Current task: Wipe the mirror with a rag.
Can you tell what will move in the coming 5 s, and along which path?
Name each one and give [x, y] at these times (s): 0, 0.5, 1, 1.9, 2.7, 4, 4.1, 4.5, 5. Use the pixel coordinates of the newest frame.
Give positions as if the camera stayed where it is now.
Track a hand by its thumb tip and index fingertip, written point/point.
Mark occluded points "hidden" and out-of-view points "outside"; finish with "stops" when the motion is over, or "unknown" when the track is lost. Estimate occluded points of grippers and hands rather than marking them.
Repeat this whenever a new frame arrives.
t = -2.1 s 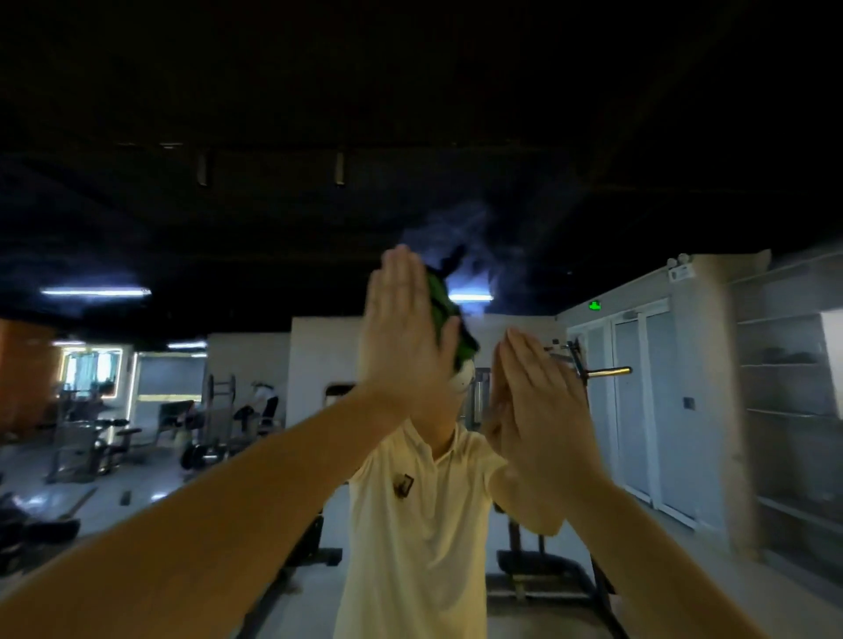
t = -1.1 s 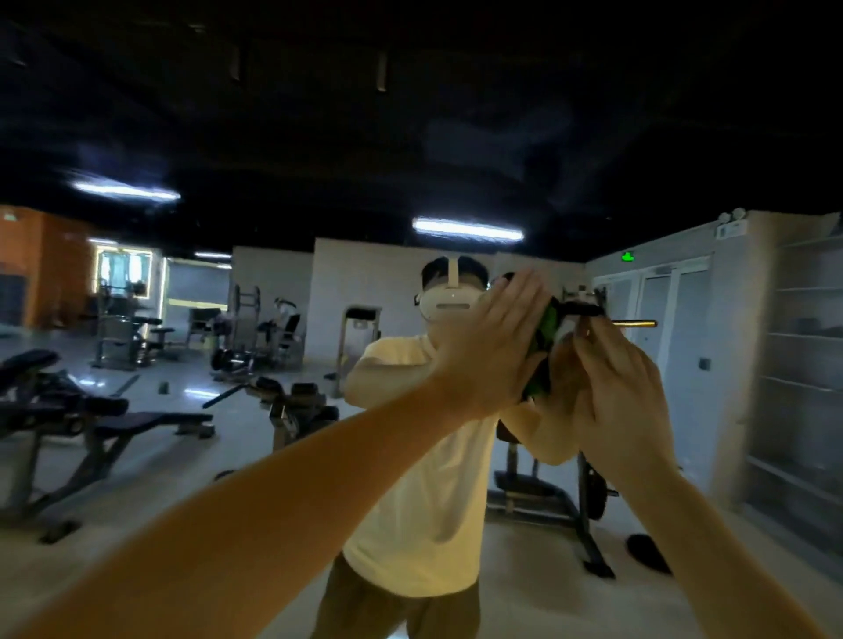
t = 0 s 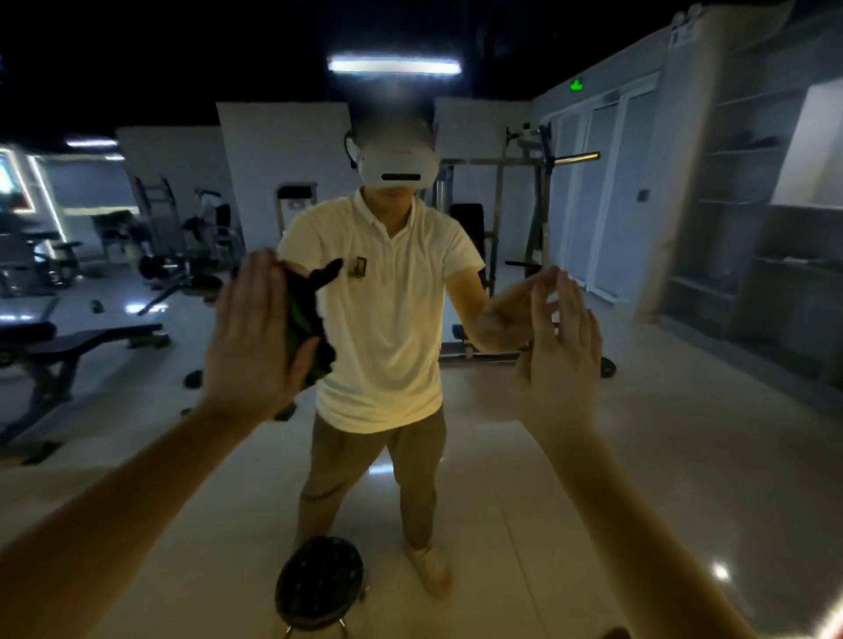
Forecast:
green rag: [302, 323] [546, 355] [259, 430] [380, 404] [474, 305] [666, 325] [665, 325] [494, 174] [644, 171]
left hand: [317, 327]/[274, 263] [545, 374]/[545, 317] [272, 434]/[228, 390] [388, 407]/[359, 355] [486, 308]/[448, 240] [673, 359]/[680, 305] [668, 364]/[678, 309] [512, 179]/[451, 131] [638, 193]/[654, 115]
right hand: [535, 352]/[547, 282] [572, 396]/[566, 323] [521, 444]/[530, 380] [607, 452]/[611, 387] [637, 371]/[671, 302] [736, 345]/[755, 273] [740, 334]/[744, 267] [696, 252]/[731, 192] [738, 223]/[736, 184]

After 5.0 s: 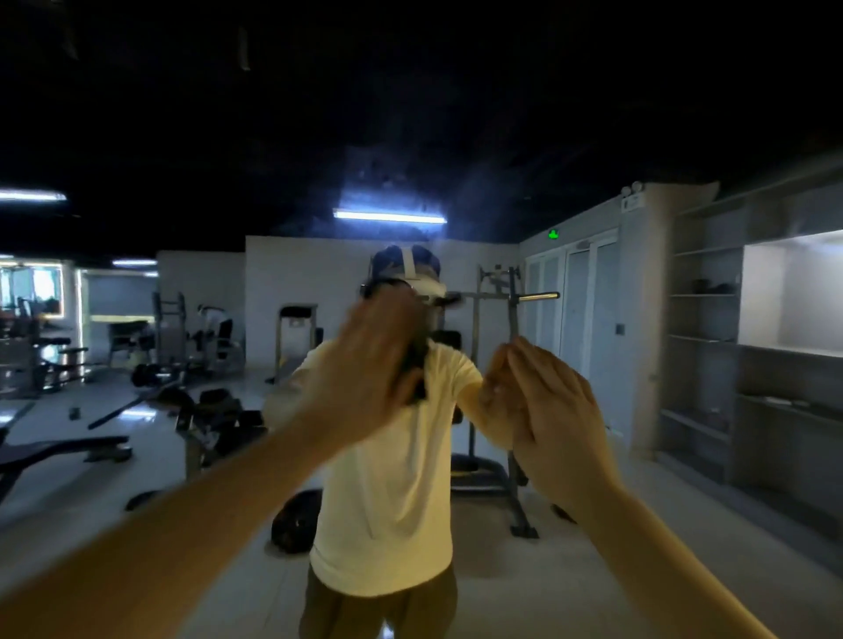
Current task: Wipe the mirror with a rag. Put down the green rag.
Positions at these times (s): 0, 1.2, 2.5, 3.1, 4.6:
green rag: [416, 343] [428, 223] outside outside outside
left hand: [418, 361]/[413, 299] [439, 224]/[399, 165] outside outside outside
right hand: [507, 393]/[511, 356] [519, 351]/[531, 286] outside outside unknown

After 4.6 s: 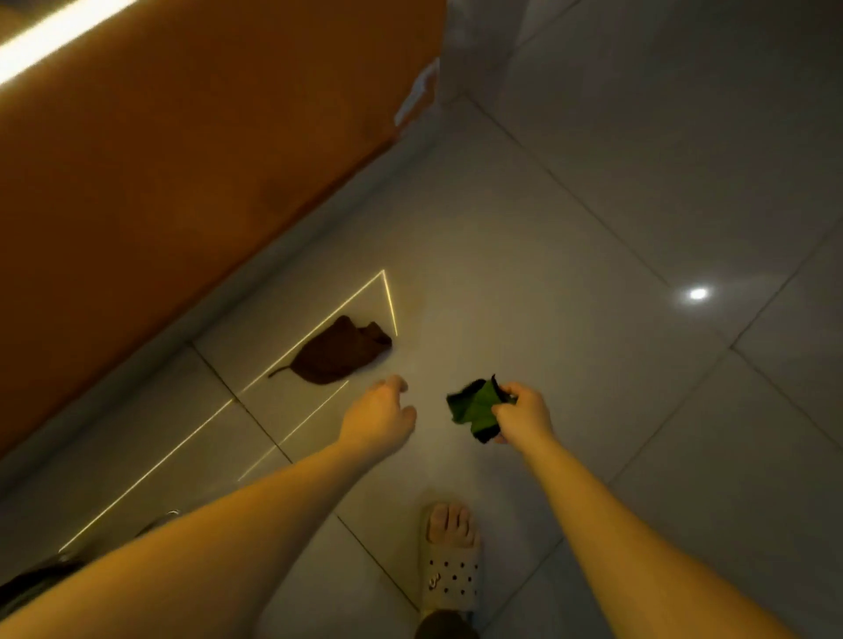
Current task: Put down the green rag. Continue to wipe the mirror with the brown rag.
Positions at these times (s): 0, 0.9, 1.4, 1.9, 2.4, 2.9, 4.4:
green rag: [478, 407] [515, 401] [515, 401] hidden hidden hidden hidden
brown rag: [337, 350] [450, 418] hidden hidden hidden hidden hidden
left hand: [411, 404]/[404, 386] [430, 420]/[461, 388] unknown
right hand: [500, 408]/[490, 402] [474, 432]/[467, 364] unknown

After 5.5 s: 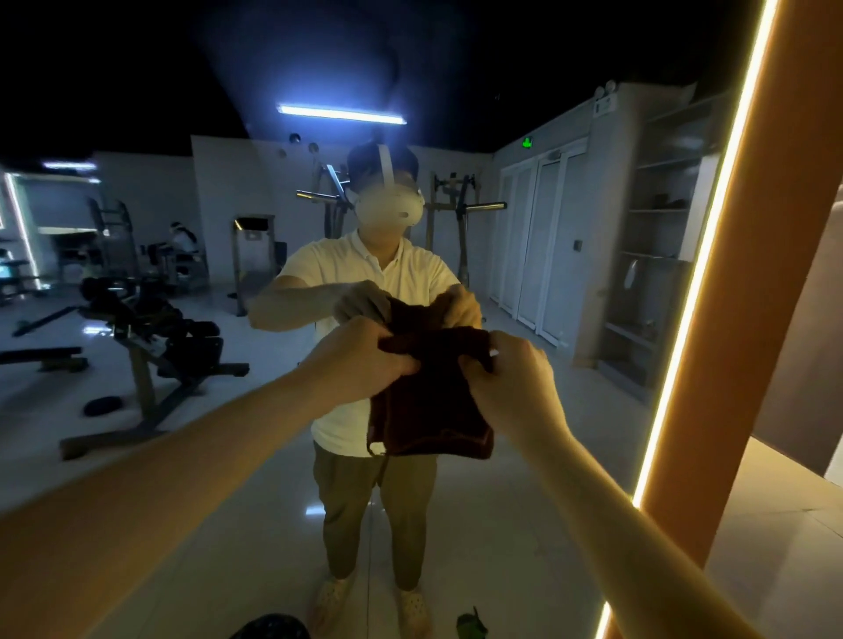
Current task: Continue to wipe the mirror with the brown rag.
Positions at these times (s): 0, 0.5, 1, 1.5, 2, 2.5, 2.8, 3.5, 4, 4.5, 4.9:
brown rag: [435, 395] [482, 282] outside outside outside outside [335, 179] outside [372, 87] [362, 201] [402, 88]
left hand: [416, 362]/[408, 360] [446, 215]/[445, 230] [277, 17]/outside [280, 24]/outside [264, 27]/outside [260, 89]/[231, 9] [248, 90]/[222, 35] [290, 156]/[231, 45] [281, 168]/[221, 75] [301, 204]/[255, 135] [309, 214]/[250, 143]
right hand: [470, 354]/[470, 348] [486, 255]/[476, 246] [453, 26]/outside outside outside outside [362, 214]/[331, 152] outside [397, 117]/[365, 47] [385, 233]/[360, 179] [388, 136]/[414, 74]

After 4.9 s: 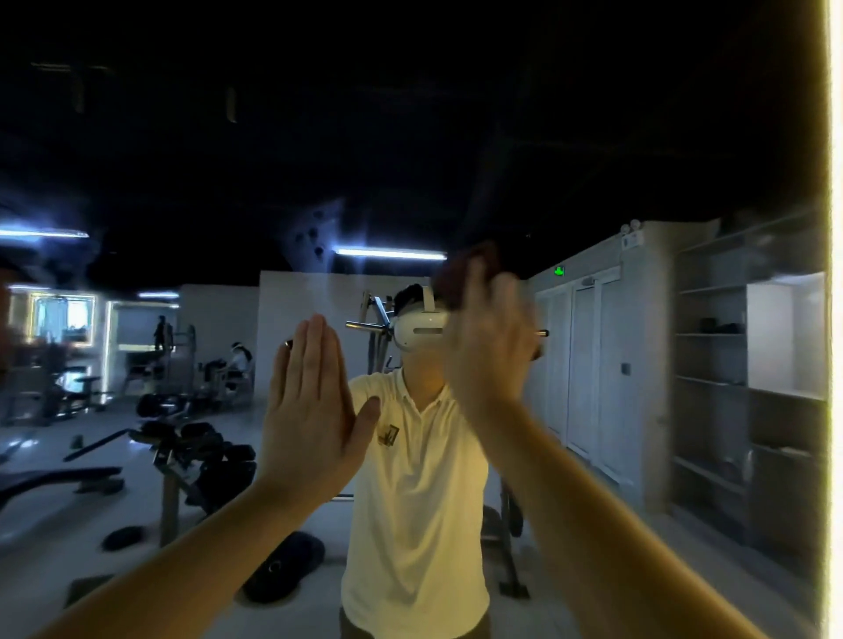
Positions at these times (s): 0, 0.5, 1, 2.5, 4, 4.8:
brown rag: [469, 278] [583, 270] [509, 403] [616, 351] [375, 490] [337, 260]
left hand: [372, 395]/[323, 331] [370, 395]/[323, 331] [365, 393]/[320, 330] [386, 478]/[340, 414] [332, 542]/[295, 465] [309, 402]/[251, 307]
right hand: [455, 318]/[481, 267] [585, 292]/[599, 259] [497, 427]/[499, 407] [629, 384]/[642, 346] [377, 512]/[362, 474] [353, 289]/[327, 235]

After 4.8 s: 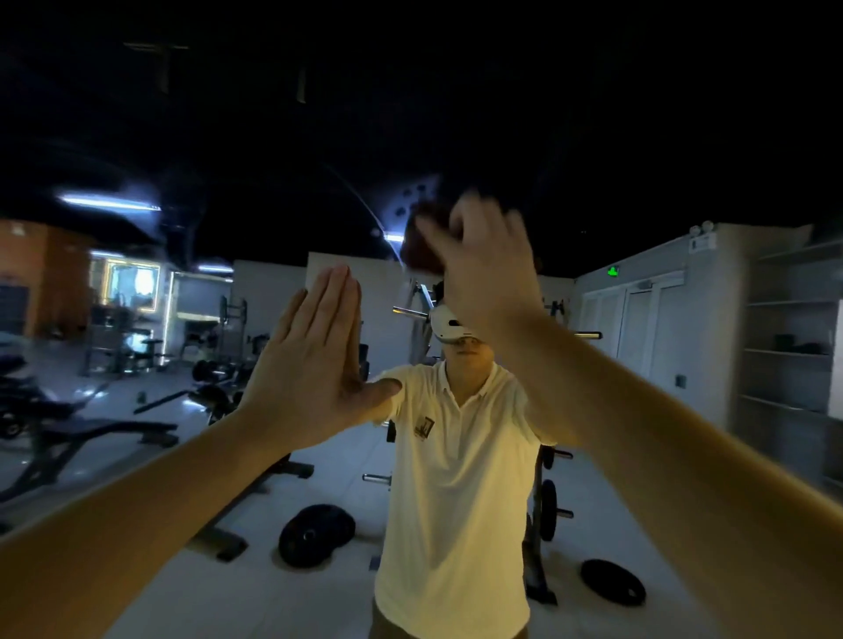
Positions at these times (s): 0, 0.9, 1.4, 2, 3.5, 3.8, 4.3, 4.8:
brown rag: [433, 238] [515, 476] [663, 420] [726, 459] outside [655, 526] outside outside
left hand: [396, 383]/[346, 281] [438, 466]/[403, 396] [460, 526]/[414, 440] [514, 587]/[482, 502] [487, 603]/[471, 525] [469, 620]/[459, 544] outside/[408, 594] outside/[388, 606]
right hand: [446, 270]/[428, 212] [513, 509]/[509, 456] [665, 452]/[678, 403] [729, 492]/[756, 446] outside [677, 564]/[692, 500] outside outside

